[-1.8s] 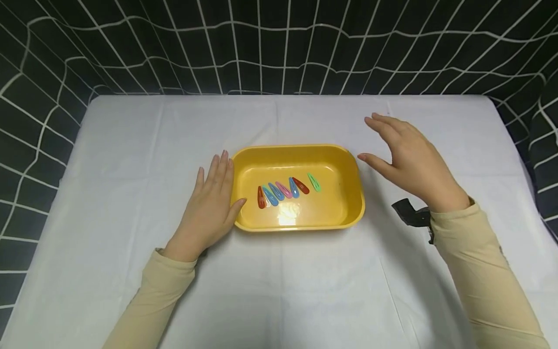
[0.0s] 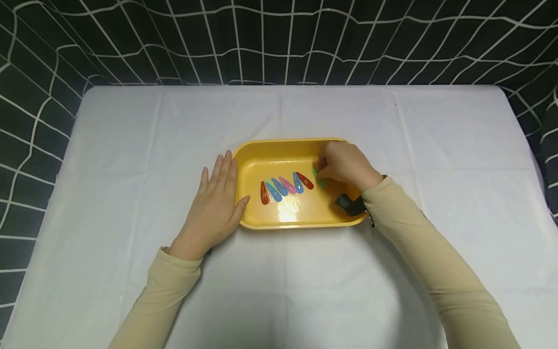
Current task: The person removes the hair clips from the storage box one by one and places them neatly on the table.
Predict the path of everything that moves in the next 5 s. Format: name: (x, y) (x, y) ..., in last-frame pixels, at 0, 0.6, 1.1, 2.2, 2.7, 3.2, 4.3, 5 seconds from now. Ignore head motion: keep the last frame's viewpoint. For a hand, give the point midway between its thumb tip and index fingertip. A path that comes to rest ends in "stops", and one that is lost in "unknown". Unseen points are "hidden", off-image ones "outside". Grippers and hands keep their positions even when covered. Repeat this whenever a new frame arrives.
green hair clip: (318, 177) (314, 178) (328, 163) (373, 150) (370, 158) (366, 160) stops
right hand: (328, 176) (325, 177) (338, 165) (378, 153) (375, 160) stops

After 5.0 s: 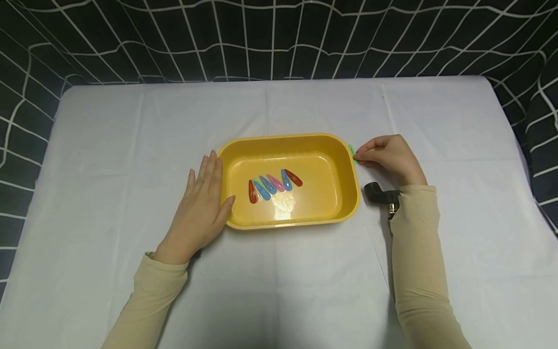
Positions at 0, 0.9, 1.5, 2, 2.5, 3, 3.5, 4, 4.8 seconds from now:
right hand: (362, 157) (367, 146) (361, 144) (353, 148) (341, 154) (327, 156) (310, 159) (302, 168) (306, 173)

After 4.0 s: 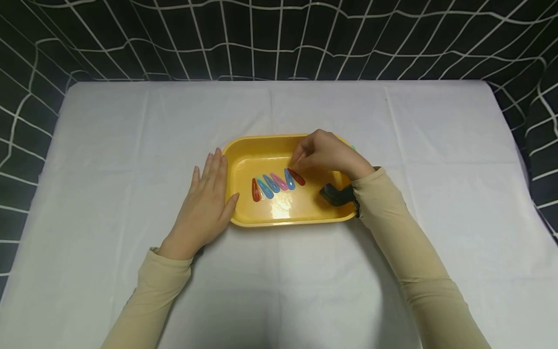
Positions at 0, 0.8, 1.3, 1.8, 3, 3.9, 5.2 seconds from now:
red hair clip: (297, 177) (297, 178) (296, 178) (297, 178) (296, 167) (319, 156) (359, 143)
right hand: (305, 167) (309, 173) (309, 179) (308, 179) (308, 168) (331, 159) (364, 148)

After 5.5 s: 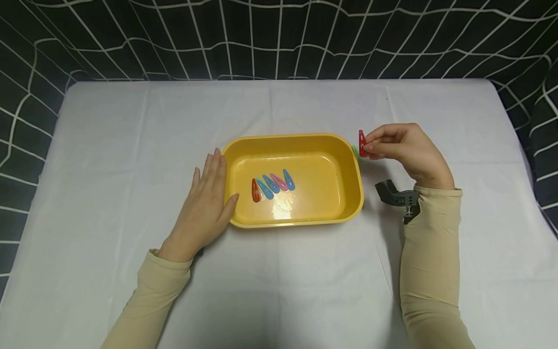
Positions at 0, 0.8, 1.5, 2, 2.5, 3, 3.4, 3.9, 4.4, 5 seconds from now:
red hair clip: (363, 143) (366, 150) (365, 155) stops

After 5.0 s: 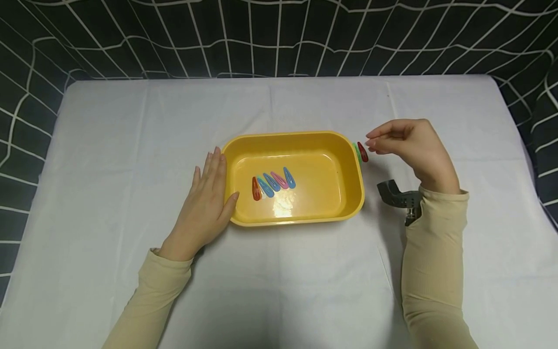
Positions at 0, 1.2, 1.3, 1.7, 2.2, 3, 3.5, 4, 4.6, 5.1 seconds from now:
right hand: (373, 144) (343, 155) (337, 156) (318, 158) (304, 160) (300, 171) (302, 173) stops

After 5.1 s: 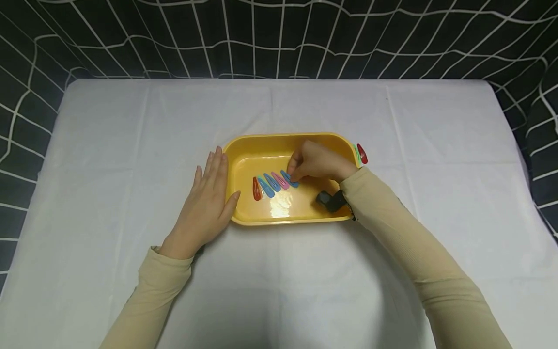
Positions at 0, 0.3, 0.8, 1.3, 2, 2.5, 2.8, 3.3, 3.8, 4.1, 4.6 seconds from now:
blue hair clip: (289, 178) (289, 177) (288, 174) (289, 171) (301, 157) (313, 151) (318, 152) (333, 147) (341, 144) (346, 142) (358, 140)
right hand: (302, 178) (302, 177) (300, 174) (302, 171) (312, 160) (323, 153) (328, 155) (342, 151) (348, 148) (353, 148) (363, 145)

